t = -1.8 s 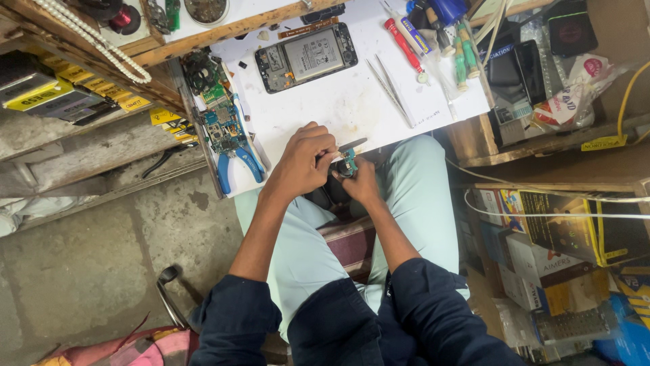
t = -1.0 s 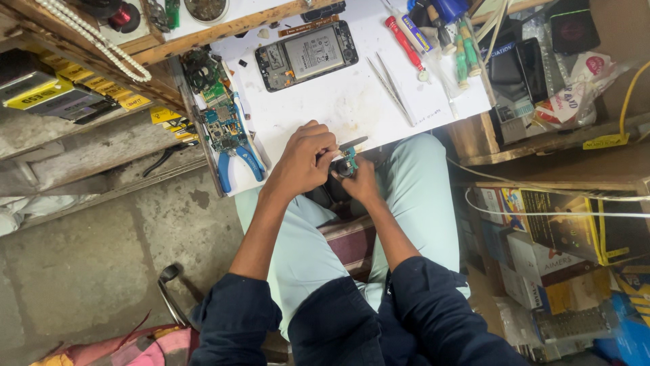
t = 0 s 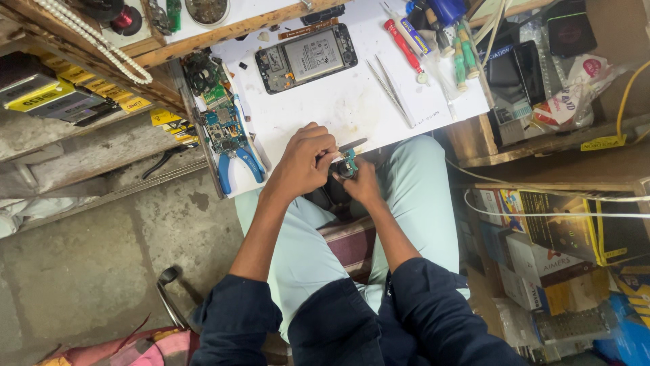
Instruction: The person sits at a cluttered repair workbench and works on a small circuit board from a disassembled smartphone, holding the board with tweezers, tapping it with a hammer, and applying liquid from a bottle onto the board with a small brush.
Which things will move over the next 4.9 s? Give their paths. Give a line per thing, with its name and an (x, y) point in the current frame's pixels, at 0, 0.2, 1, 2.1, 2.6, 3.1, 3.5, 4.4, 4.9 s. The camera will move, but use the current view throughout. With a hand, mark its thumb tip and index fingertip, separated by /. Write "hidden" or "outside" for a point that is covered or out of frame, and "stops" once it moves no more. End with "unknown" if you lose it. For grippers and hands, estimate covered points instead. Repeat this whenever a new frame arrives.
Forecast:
small teal circuit board: (350, 161) (350, 161) (351, 161) (352, 154) (347, 143) (347, 145) stops
silver perforated tweezers: (390, 93) (390, 93) (390, 93) (390, 93) (390, 93) (390, 93) (395, 81) (334, 199) (335, 201)
dark flat metal tweezers: (342, 147) (342, 147) (343, 147) (345, 141) (340, 131) (339, 133) (343, 138) stops
left hand: (333, 157)/(328, 156) (332, 155)/(329, 154) (335, 155)/(329, 154) (335, 149)/(328, 146) (327, 144)/(325, 140) (327, 144)/(324, 140) (331, 146)/(328, 143) stops

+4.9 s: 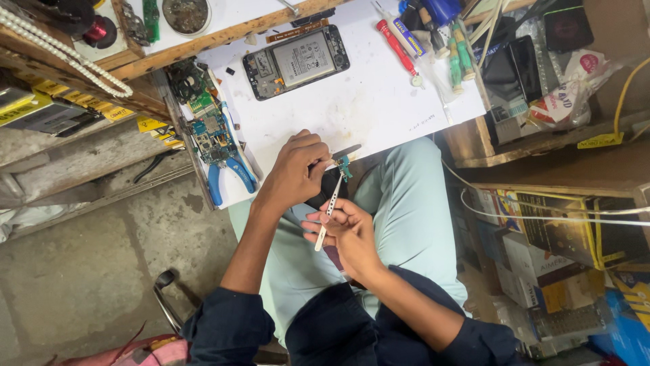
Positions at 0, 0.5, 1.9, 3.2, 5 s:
silver perforated tweezers: (329, 212) (333, 212) (371, 180) (398, 116) (396, 95)
left hand: (324, 165)/(319, 163) (323, 167)/(319, 167) (320, 169)/(318, 168) (320, 169)/(318, 167) (328, 156)/(330, 153)
right hand: (323, 215)/(321, 211) (330, 216)/(324, 210) (367, 187)/(359, 181) (398, 132)/(401, 121) unknown

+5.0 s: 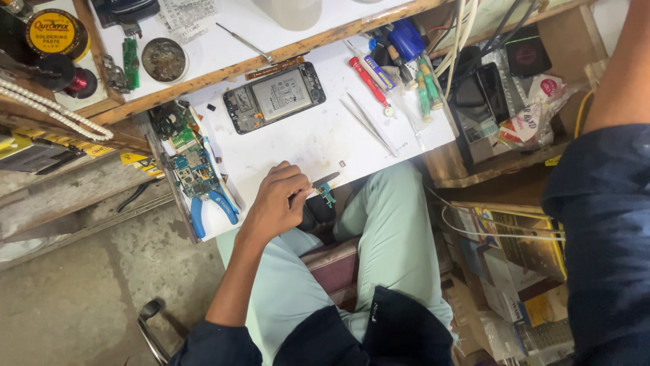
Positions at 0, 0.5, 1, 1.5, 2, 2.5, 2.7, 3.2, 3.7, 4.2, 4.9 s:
small teal circuit board: (326, 194) (325, 198) (323, 204) (320, 204) (319, 207) (318, 207) (319, 209) (321, 208) (320, 207) (321, 200) (332, 166)
silver perforated tweezers: (370, 125) (370, 125) (370, 125) (370, 125) (370, 125) (376, 130) (378, 175) (364, 212) (363, 210) (362, 210) (375, 177)
dark flat metal tweezers: (317, 183) (314, 187) (313, 194) (310, 193) (308, 196) (308, 197) (309, 198) (309, 200) (308, 199) (305, 193) (289, 183)
left hand: (303, 193)/(305, 191) (302, 197)/(304, 194) (300, 204)/(300, 202) (297, 204)/(296, 203) (296, 206)/(293, 206) (296, 207)/(294, 207) (297, 208)/(293, 207) (298, 210)/(295, 209) (298, 209)/(293, 208) (297, 200)/(291, 202) (279, 194)/(277, 196)

